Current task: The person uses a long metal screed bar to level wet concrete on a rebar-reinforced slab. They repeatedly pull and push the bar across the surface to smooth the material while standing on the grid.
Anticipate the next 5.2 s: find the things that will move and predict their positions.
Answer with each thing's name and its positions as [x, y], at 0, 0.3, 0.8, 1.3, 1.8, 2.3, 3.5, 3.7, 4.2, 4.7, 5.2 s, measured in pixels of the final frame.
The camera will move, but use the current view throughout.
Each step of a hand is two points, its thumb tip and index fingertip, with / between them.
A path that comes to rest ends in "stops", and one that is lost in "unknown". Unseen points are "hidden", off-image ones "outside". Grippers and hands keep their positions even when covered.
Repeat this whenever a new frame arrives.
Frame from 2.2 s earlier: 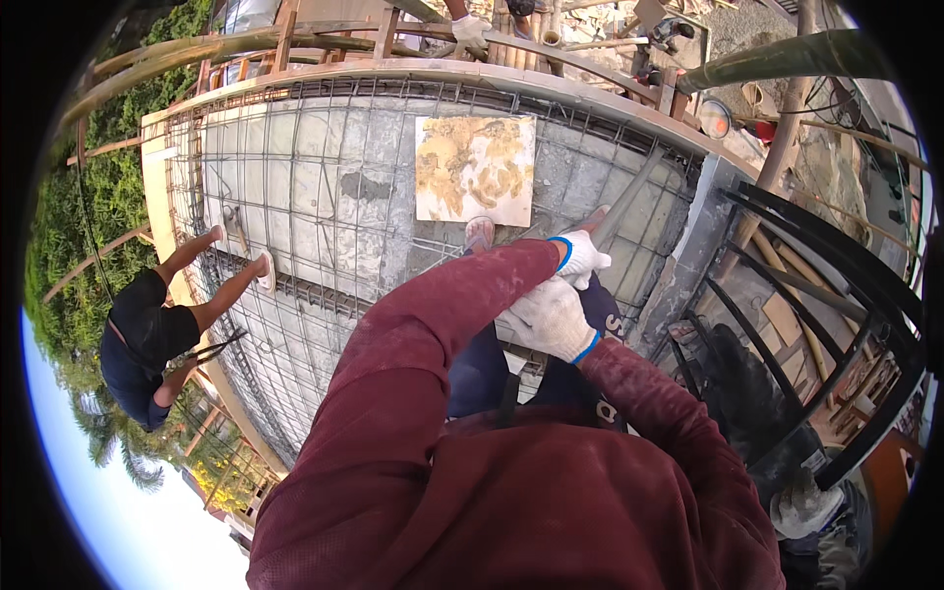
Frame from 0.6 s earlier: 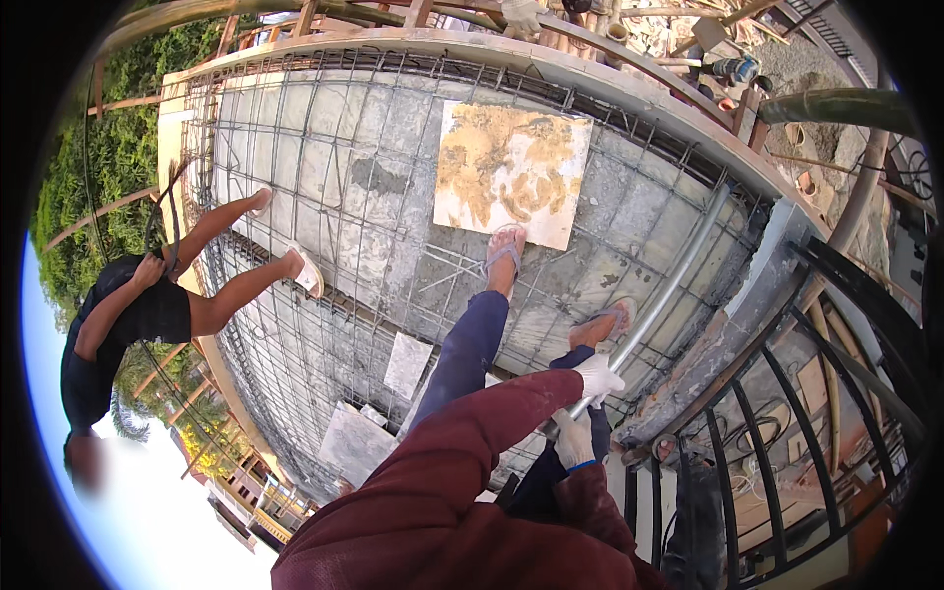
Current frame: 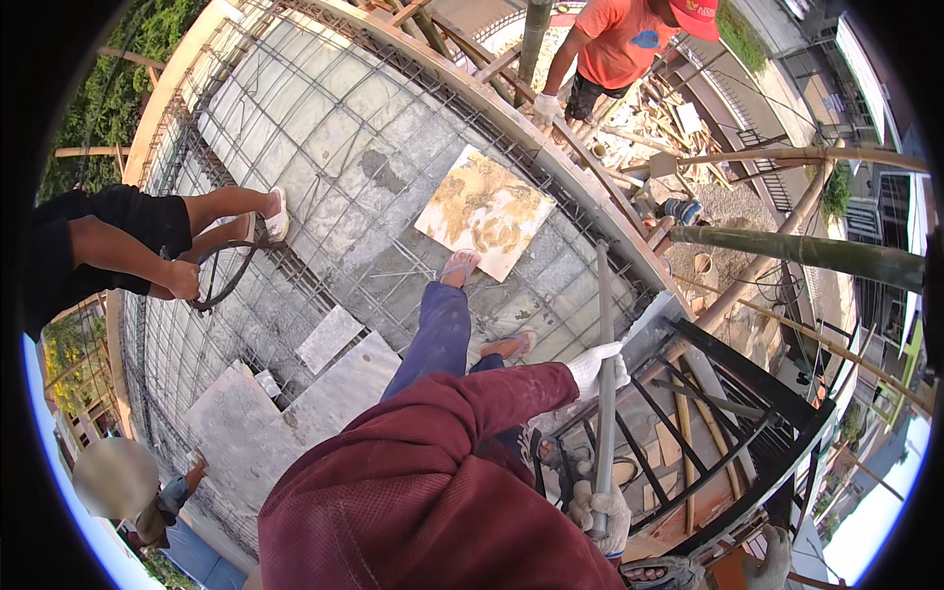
long metal bar with blue hooked head: [608, 376] [506, 288] [405, 207] [437, 161] [417, 92] [386, 45] [317, 55] [308, 62] [320, 44] [319, 40] [328, 36]
left hand: [618, 338]/[616, 351] [518, 244]/[513, 252] [422, 174]/[427, 183] [458, 153]/[457, 160] [450, 99]/[445, 107] [430, 62]/[432, 68] [358, 82]/[355, 88] [341, 89]/[337, 95] [352, 76]/[342, 75] [347, 70]/[340, 72] [350, 67]/[345, 65]
right hand: [597, 495]/[583, 466] [633, 445]/[618, 428] [510, 374]/[511, 297] [448, 272]/[461, 254] [386, 78]/[385, 86] [325, 18]/[339, 34] [220, 52]/[263, 67] [212, 58]/[250, 74] [233, 29]/[269, 43] [234, 32]/[267, 42] [247, 25]/[274, 38]

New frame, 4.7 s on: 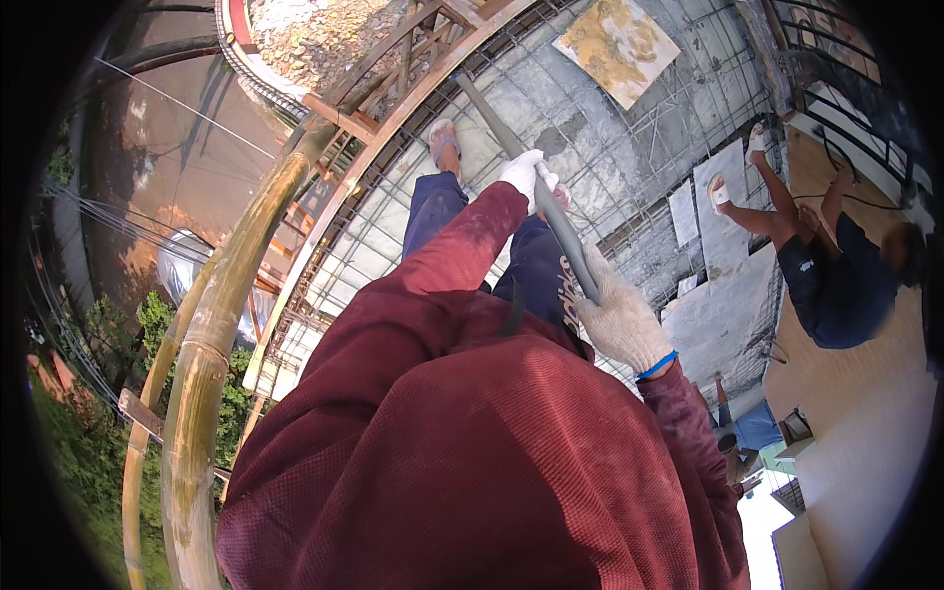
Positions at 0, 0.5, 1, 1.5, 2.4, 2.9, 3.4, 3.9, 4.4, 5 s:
long metal bar with blue hooked head: [534, 181] [506, 175] [514, 174] [527, 156] [644, 231] [685, 290] [508, 134] [481, 111] [505, 131] [462, 122]
left hand: [541, 150]/[543, 158] [516, 151]/[513, 158] [518, 146]/[514, 156] [523, 131]/[522, 141] [676, 206]/[664, 214] [699, 266]/[693, 247] [549, 116]/[551, 102] [523, 98]/[532, 86] [526, 144]/[543, 123] [487, 123]/[499, 113]
right hand: [586, 300]/[597, 243] [534, 292]/[553, 242] [547, 291]/[562, 238] [583, 272]/[586, 225] [585, 435]/[593, 418] [793, 415]/[842, 319] [542, 194]/[544, 155] [495, 129]/[497, 104] [556, 190]/[555, 157] [469, 141]/[471, 135]

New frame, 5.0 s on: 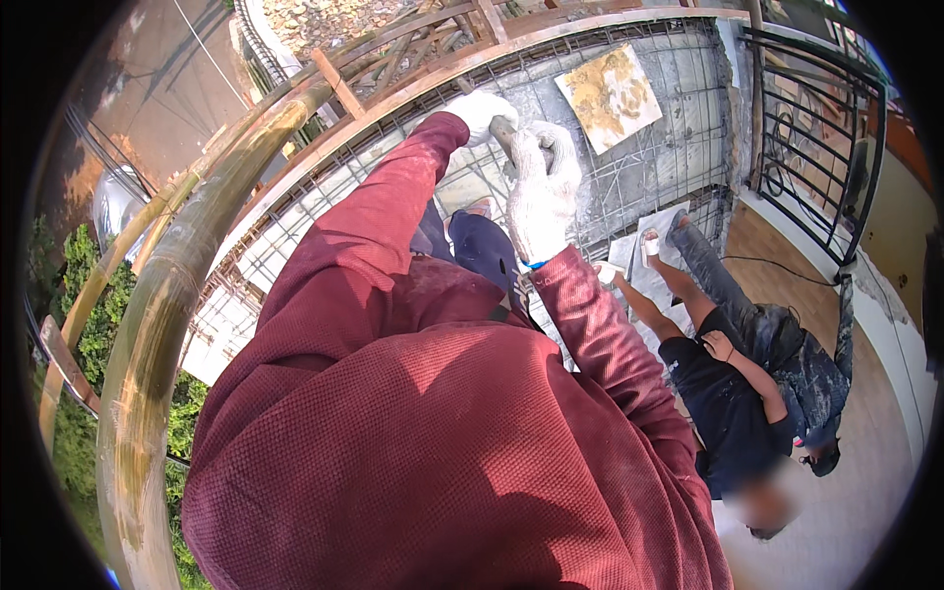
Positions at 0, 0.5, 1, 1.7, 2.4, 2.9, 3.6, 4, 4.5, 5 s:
long metal bar with blue hooked head: [496, 124] [528, 162] [548, 189] [496, 194] [523, 218] [618, 204] [551, 199] [570, 159] [547, 82] [530, 45]
left hand: [501, 132]/[514, 126] [519, 176]/[530, 170] [544, 216]/[548, 212] [523, 244]/[523, 242] [533, 248]/[536, 246] [635, 221]/[623, 214] [547, 152]/[548, 166] [546, 124]/[556, 138] [532, 65]/[545, 71] [552, 42]/[545, 46]
right hand: [526, 142]/[525, 137] [553, 220]/[561, 199] [592, 268]/[594, 260] [539, 280]/[543, 275] [565, 328]/[568, 323] [588, 296]/[614, 258] [623, 386]/[633, 334] [696, 276]/[667, 224] [693, 106]/[632, 73] [677, 27]/[624, 6]

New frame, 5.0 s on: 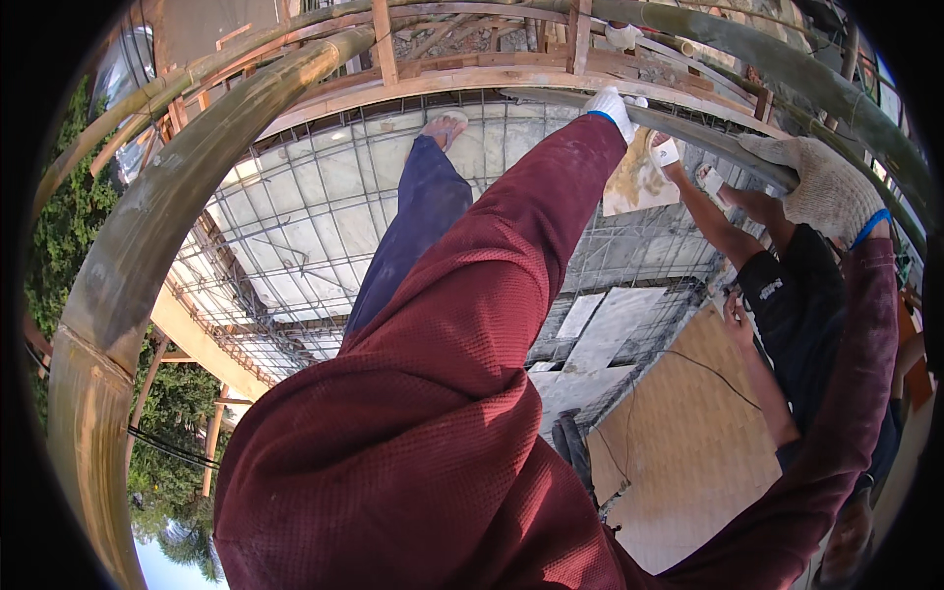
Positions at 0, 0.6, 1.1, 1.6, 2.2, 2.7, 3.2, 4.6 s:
long metal bar with blue hooked head: [631, 112] [618, 133] [601, 122] [628, 90] [592, 55] [583, 52] [618, 141] [601, 240]
left hand: [645, 111]/[633, 109] [602, 106]/[613, 112] [597, 99]/[578, 101] [648, 101]/[631, 87] [603, 52]/[589, 52] [571, 30]/[559, 37] [593, 122]/[587, 114] [572, 224]/[576, 221]
right hand: [804, 221]/[767, 156] [774, 250]/[738, 183] [766, 241]/[735, 175] [769, 202]/[758, 149] [690, 179]/[707, 131] [748, 101]/[774, 70] [766, 214]/[789, 191] [660, 387]/[669, 382]

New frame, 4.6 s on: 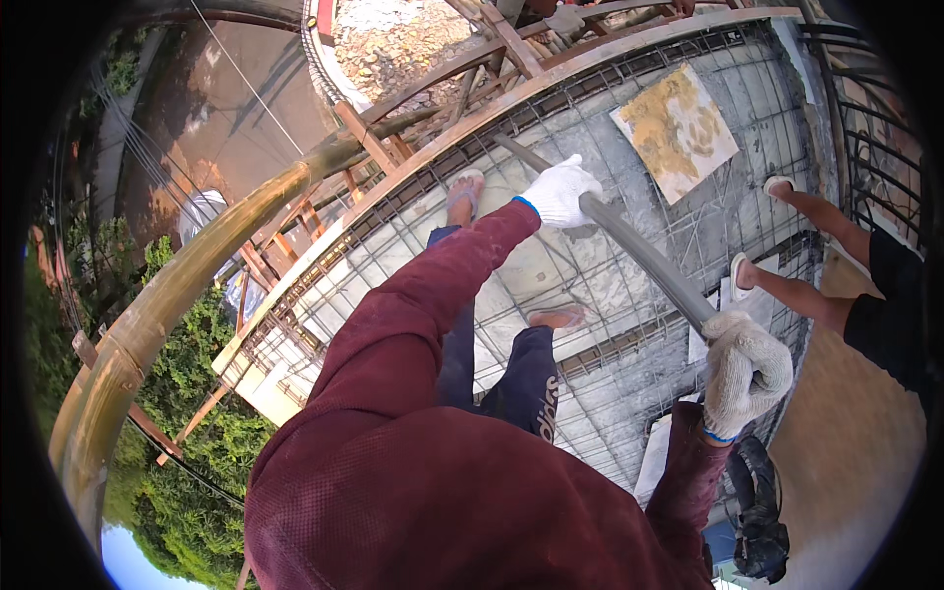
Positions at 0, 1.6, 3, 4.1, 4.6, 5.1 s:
long metal bar with blue hooked head: [587, 202] [416, 50] [525, 93] [610, 262] [563, 259] [540, 237]
left hand: [587, 212]/[589, 206] [424, 23]/[436, 39] [542, 95]/[534, 89] [586, 257]/[578, 245] [562, 284]/[562, 281] [559, 270]/[558, 266]

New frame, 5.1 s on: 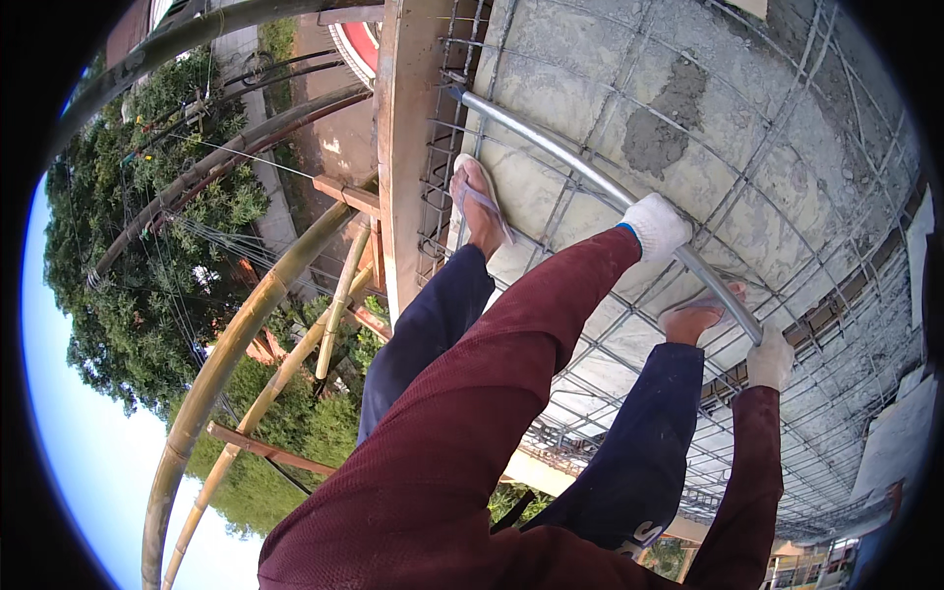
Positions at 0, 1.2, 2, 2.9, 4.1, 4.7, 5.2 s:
long metal bar with blue hooked head: [627, 201] [176, 411] hidden hidden hidden hidden hidden
left hand: [668, 246]/[666, 239] [348, 333]/[309, 278] unknown

